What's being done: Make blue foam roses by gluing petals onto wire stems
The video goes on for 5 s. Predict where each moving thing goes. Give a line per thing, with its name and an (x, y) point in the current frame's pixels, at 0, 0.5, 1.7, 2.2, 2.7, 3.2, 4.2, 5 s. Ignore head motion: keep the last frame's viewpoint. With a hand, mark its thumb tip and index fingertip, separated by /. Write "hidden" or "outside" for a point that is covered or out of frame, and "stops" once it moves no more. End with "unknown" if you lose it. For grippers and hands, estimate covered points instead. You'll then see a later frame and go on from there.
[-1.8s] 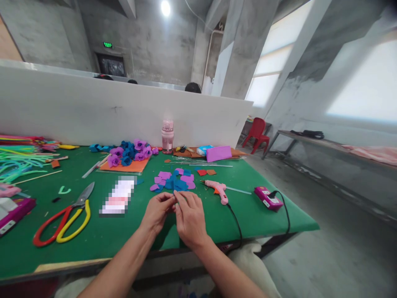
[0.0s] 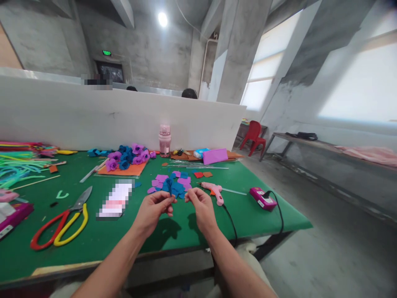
blue foam rosebud on wire stem: (170, 187) (177, 208) (191, 219) (192, 214) (186, 215) (183, 215) stops
left hand: (175, 198)/(174, 200) (178, 217)/(177, 215) (186, 223)/(188, 221) (186, 223)/(187, 214) (175, 220)/(176, 218) (178, 221)/(179, 218) (177, 222)/(179, 220) (175, 222)/(178, 222)
right hand: (189, 190)/(186, 198) (191, 203)/(186, 202) (186, 228)/(185, 220) (189, 221)/(188, 216) (191, 216)/(188, 214) stops

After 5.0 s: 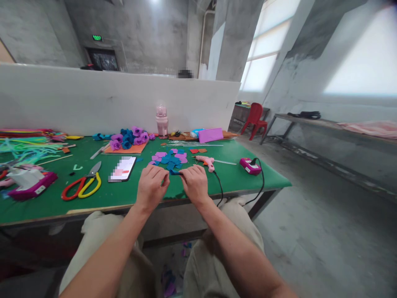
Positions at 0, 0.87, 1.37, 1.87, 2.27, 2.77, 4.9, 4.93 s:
blue foam rosebud on wire stem: (174, 173) (177, 170) (189, 162) (201, 158) (211, 155) (201, 159) (162, 145) (163, 145)
left hand: (167, 175)/(170, 176) (160, 173)/(163, 174) (147, 168)/(149, 169) (110, 163)/(113, 160) (167, 221)/(165, 226) (169, 253)/(173, 257) (171, 152)/(166, 155) (171, 152)/(166, 155)
right hand: (181, 175)/(179, 174) (183, 173)/(181, 172) (193, 166)/(192, 165) unknown

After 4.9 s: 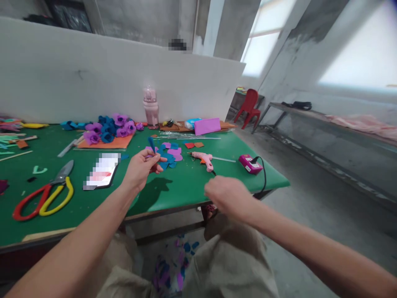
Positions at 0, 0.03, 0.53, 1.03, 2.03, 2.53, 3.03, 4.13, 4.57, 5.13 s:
blue foam rosebud on wire stem: (152, 146) (152, 146) (146, 150) (125, 142) (160, 158) (120, 136) (124, 142) (138, 150) (137, 153) (156, 158)
blue foam petal: hidden hidden hidden hidden hidden hidden hidden (165, 143) (157, 165) (165, 177)
left hand: (164, 156)/(157, 158) (164, 155)/(157, 158) (157, 158)/(155, 162) (140, 150)/(138, 154) (164, 164)/(162, 171) (130, 147)/(126, 149) (134, 151)/(131, 154) (145, 156)/(144, 162) (154, 159)/(150, 162) (166, 171)/(163, 172)
right hand: (212, 181)/(213, 188) (212, 181)/(213, 188) (152, 185)/(149, 171) (165, 256)/(160, 263) (175, 158)/(171, 156) (204, 143)/(204, 143) (173, 152)/(171, 154) (167, 143)/(167, 146) (160, 165)/(163, 165) (165, 175)/(169, 176)

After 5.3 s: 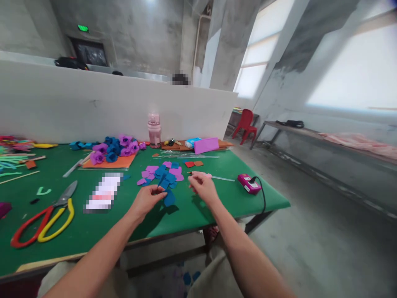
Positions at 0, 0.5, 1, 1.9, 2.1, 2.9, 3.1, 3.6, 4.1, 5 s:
blue foam rosebud on wire stem: (161, 181) (166, 186) (162, 189) stops
blue foam petal: (169, 199) (172, 206) (165, 207) stops
pink hot glue gun: (205, 177) (205, 179) (200, 175) (187, 194) (186, 197) (180, 199) stops
left hand: (169, 193)/(166, 194) (171, 201)/(168, 201) (165, 202)/(163, 203) stops
right hand: (190, 179)/(189, 182) (205, 183)/(207, 185) (204, 176)/(197, 183) (192, 200)/(190, 207) (190, 203)/(189, 211) (183, 206)/(184, 214) (183, 206)/(184, 214) (182, 206)/(181, 211) (184, 206)/(185, 213) (184, 206)/(185, 212)

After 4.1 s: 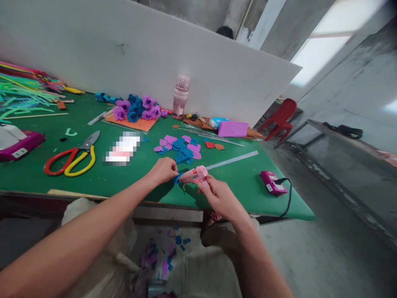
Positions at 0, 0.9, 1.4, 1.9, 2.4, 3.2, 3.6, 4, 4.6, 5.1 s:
pink hot glue gun: (197, 175) (196, 175) (196, 175) (198, 174) (199, 174) (199, 174) (197, 175) (199, 174) (206, 171) (197, 174)
right hand: (200, 183)/(198, 190) (199, 183)/(198, 189) (200, 183)/(199, 191) (201, 183)/(200, 190) (202, 182)/(201, 188) (202, 183)/(200, 188) (200, 183)/(199, 188) (202, 183)/(201, 187) (209, 178)/(207, 185) (199, 183)/(199, 189)

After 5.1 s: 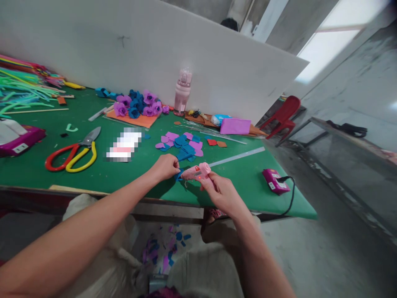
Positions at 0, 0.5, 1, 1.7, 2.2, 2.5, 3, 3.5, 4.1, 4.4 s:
blue foam rosebud on wire stem: (180, 157) (180, 157) (180, 158) (180, 158) (180, 158) (180, 158) (180, 158) (181, 155) (174, 149) (173, 150)
pink hot glue gun: (199, 171) (200, 172) (198, 173) (198, 172) (199, 172) (201, 172) (207, 171) (215, 167) (228, 161) (226, 161)
left hand: (178, 171)/(178, 171) (178, 170)/(177, 172) (178, 171)/(177, 172) (178, 170)/(178, 171) (178, 170)/(178, 172) (179, 171)/(178, 172) (179, 170)/(178, 172) (186, 167)/(178, 165) (179, 165)/(173, 162) (178, 173)/(172, 170)
right hand: (202, 180)/(201, 186) (203, 181)/(202, 186) (201, 181)/(201, 186) (201, 181)/(199, 184) (202, 180)/(200, 183) (204, 180)/(203, 185) (210, 175)/(210, 187) (220, 171)/(216, 173) (231, 162)/(227, 169) (229, 160)/(231, 169)

